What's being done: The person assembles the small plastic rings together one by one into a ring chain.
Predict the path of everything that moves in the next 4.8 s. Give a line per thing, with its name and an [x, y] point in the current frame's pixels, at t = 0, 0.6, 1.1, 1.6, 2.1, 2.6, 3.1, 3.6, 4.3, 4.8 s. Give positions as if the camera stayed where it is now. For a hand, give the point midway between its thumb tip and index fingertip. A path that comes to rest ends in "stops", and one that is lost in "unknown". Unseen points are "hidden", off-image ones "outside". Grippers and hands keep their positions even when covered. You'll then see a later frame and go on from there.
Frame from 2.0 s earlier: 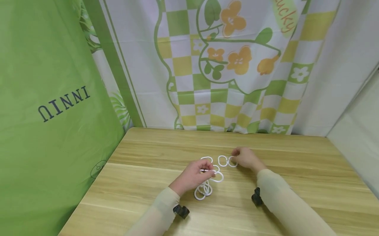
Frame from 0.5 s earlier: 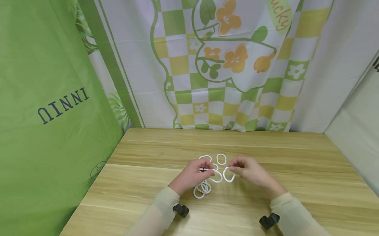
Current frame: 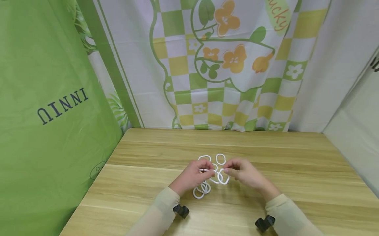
white plastic ring: [223, 176] [220, 179] [223, 175] [223, 172] [217, 176] stops
white plastic ring: [221, 159] [221, 159] [221, 159] [221, 159] [221, 159] [221, 159] [221, 159] [220, 159] [224, 169] [229, 167]
right hand: [226, 170] [223, 172] [226, 167] [229, 169] [224, 174] [225, 172] [226, 158] [226, 162] [228, 165] [233, 162]

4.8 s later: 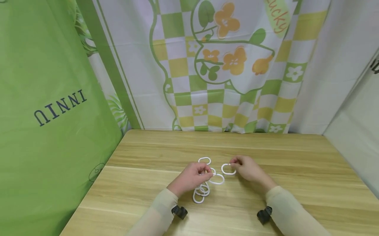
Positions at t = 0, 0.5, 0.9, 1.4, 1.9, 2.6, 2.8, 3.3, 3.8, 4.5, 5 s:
white plastic ring: [217, 179] [218, 179] [220, 179] [220, 181] [220, 182] [212, 182] [210, 184] hidden hidden hidden hidden
white plastic ring: [229, 169] [230, 172] [224, 180] [223, 182] [220, 185] [223, 177] [221, 178] [213, 176] stops
right hand: [233, 164] [233, 166] [226, 173] [225, 175] [224, 177] [227, 170] [226, 172] [223, 172] [218, 171] [215, 173] [221, 169]

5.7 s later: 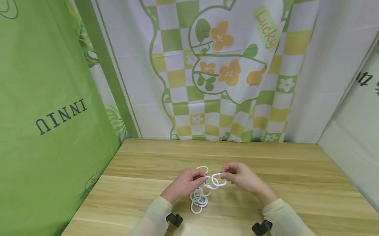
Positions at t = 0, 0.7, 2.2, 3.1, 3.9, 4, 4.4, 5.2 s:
white plastic ring: [219, 180] [214, 190] [207, 182] [204, 178] [206, 179] stops
white plastic ring: [202, 170] [202, 170] [202, 170] [202, 170] [206, 175] [206, 175] [207, 177] [204, 173]
left hand: [209, 179] [211, 179] [208, 177] [204, 174] [205, 175] stops
right hand: [223, 174] [218, 181] [214, 177] [207, 173] [214, 177] [213, 177] [213, 178] [216, 172]

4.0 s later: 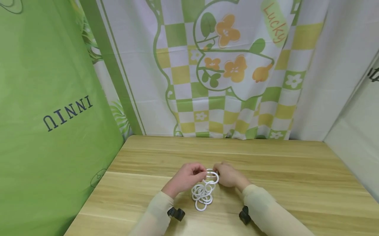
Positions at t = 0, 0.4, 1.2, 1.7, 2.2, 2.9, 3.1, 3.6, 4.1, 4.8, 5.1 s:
white plastic ring: [211, 178] [211, 178] [212, 179] [212, 179] [211, 178] [212, 180] [212, 181] [213, 182] [215, 182] [218, 183] [227, 182]
white plastic ring: [210, 173] [211, 175] [208, 171] [210, 170] [210, 170] [218, 170] [222, 170] [220, 180] [218, 183] [222, 181] [234, 175]
left hand: [210, 174] [210, 173] [211, 175] [210, 175] [209, 174] [211, 176] [211, 176] [212, 177] [214, 178] [217, 178] [214, 181]
right hand: [217, 175] [217, 176] [220, 170] [215, 168] [214, 166] [223, 166] [226, 166] [222, 174] [222, 176] [227, 174] [238, 169]

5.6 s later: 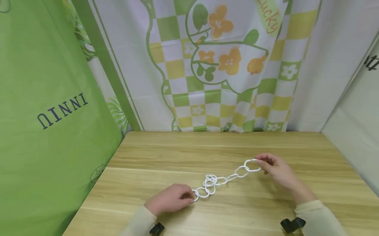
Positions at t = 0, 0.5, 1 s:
white plastic ring chain: [219, 182] [225, 176] [226, 173]
white plastic ring: [220, 182] [235, 177] [239, 174]
white plastic ring: [232, 177] [248, 175] [252, 175]
white plastic ring: [242, 172] [262, 174] [266, 175]
white plastic ring: [253, 165] [275, 172] [280, 175]
left hand: [196, 198] [179, 180] [176, 177]
right hand: [259, 159] [280, 166] [285, 171]

